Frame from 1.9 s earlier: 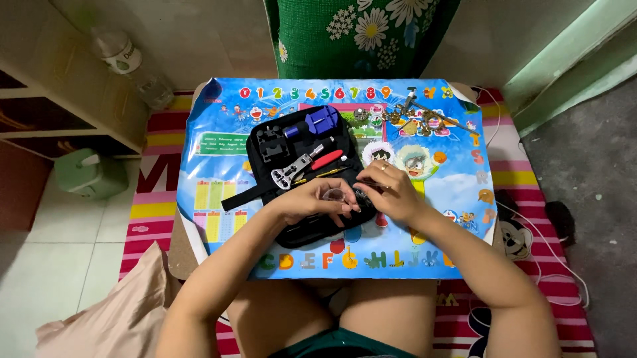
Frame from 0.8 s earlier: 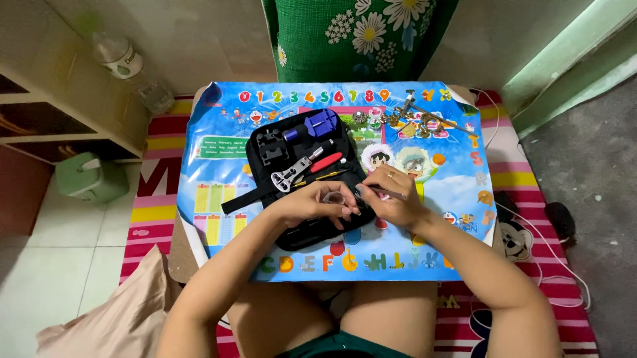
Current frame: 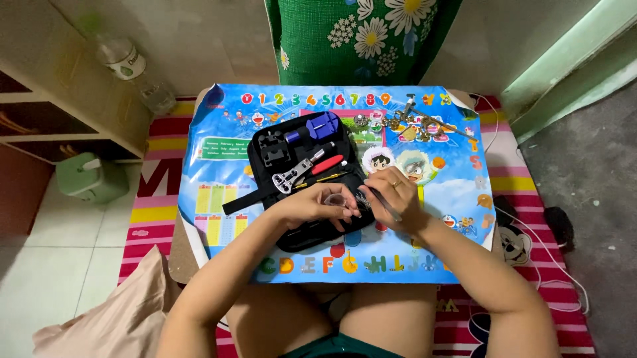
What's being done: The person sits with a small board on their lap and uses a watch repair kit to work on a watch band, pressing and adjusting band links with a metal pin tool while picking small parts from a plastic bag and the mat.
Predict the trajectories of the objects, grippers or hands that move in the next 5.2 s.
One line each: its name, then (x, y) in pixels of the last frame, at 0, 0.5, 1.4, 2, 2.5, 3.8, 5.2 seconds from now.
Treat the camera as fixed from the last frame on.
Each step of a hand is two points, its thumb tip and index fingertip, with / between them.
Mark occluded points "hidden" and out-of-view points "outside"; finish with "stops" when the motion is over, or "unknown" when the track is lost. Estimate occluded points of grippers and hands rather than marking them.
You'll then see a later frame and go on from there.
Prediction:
metal tweezers: (384, 205) (390, 193) (373, 173) (373, 171) (388, 189) (385, 178) (387, 179)
right hand: (361, 184)/(363, 184) (366, 178)/(371, 176) (360, 182)/(362, 180) (360, 178)/(369, 183) (364, 197)/(373, 197) (362, 187)/(364, 192) (367, 181)/(366, 187)

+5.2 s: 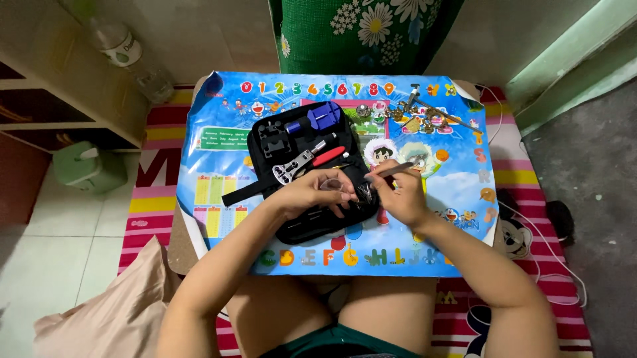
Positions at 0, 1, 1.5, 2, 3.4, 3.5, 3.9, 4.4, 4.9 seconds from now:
metal tweezers: (390, 171) (389, 164) (391, 166) (388, 172) (377, 180) (376, 182) (385, 176) (379, 180) (388, 172)
right hand: (369, 173)/(369, 179) (370, 171)/(374, 178) (369, 171)/(370, 178) (374, 172)/(374, 175) (361, 187)/(359, 184) (361, 189)/(357, 185) (368, 183)/(362, 182) (364, 191)/(363, 192) (368, 182)/(368, 185)

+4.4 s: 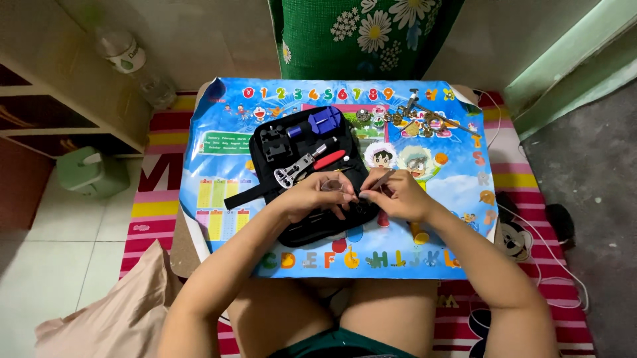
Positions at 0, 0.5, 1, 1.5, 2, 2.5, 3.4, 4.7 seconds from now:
metal tweezers: (379, 183) (388, 175) (392, 171) (389, 173) (394, 170) (397, 166) (398, 181) (409, 168)
right hand: (364, 194)/(364, 194) (368, 185)/(369, 188) (382, 169)/(381, 176) (373, 174)/(372, 178) (378, 169)/(379, 173) (375, 165)/(376, 169) (377, 173)/(376, 174) (388, 164)/(390, 163)

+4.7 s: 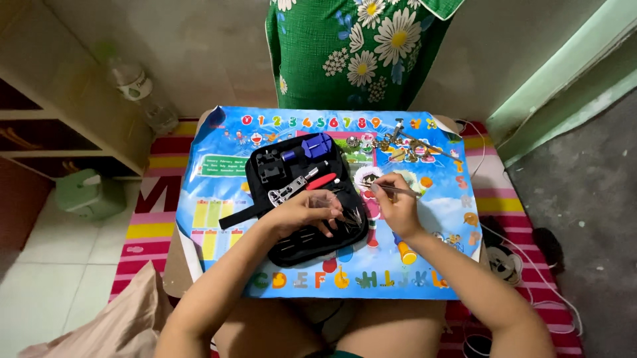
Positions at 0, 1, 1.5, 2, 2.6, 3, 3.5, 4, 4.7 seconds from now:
metal tweezers: (393, 190) (385, 210) (396, 182) (396, 185) (394, 188) (392, 189) (391, 191) (384, 196) (386, 198)
right hand: (374, 186)/(376, 185) (361, 197)/(365, 196) (380, 182)/(379, 183) (379, 182)/(378, 186) (375, 185)/(375, 188) (374, 187)/(372, 190) (370, 189)/(370, 192) (365, 192)/(364, 194) (363, 194)/(363, 196)

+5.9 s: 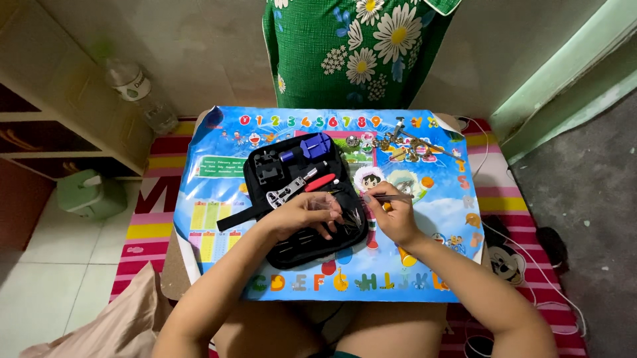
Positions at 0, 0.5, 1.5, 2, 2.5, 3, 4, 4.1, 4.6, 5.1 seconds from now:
metal tweezers: (387, 197) (390, 199) (385, 202) (377, 206) (383, 199) (378, 210) (376, 219) (381, 215) (383, 204) (360, 232)
small clear plastic container: (318, 206) (318, 205) (319, 208) (326, 215) (324, 211) (323, 211) (330, 219) (328, 218) (314, 199) (310, 196)
left hand: (336, 215)/(338, 211) (335, 216)/(338, 211) (337, 220)/(340, 215) (340, 229)/(343, 223) (339, 226)/(342, 220) (339, 224)/(342, 219) (343, 233)/(348, 229) (343, 233)/(348, 229) (332, 209)/(335, 206) (330, 203)/(330, 199)
right hand: (363, 194)/(364, 196) (368, 195)/(367, 197) (363, 201)/(363, 206) (365, 206)/(363, 206) (364, 201)/(369, 201) (358, 207)/(362, 206) (356, 224)/(355, 222) (360, 220)/(359, 218) (365, 209)/(366, 207) (342, 236)/(340, 238)

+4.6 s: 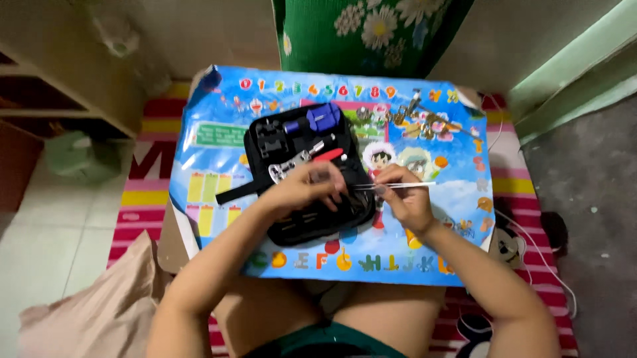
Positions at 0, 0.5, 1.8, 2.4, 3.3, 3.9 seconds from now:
metal tweezers: (394, 185) (369, 214) (380, 192) (385, 186) (403, 176) (399, 172)
left hand: (340, 187)/(343, 184) (338, 182)/(337, 177) (340, 191)/(342, 185) (340, 192)/(342, 186) (345, 202)/(347, 195) (341, 189)/(345, 189)
right hand: (374, 190)/(375, 187) (349, 218)/(347, 219) (362, 199)/(363, 198) (363, 192)/(364, 191) (387, 180)/(391, 182) (388, 172)/(388, 174)

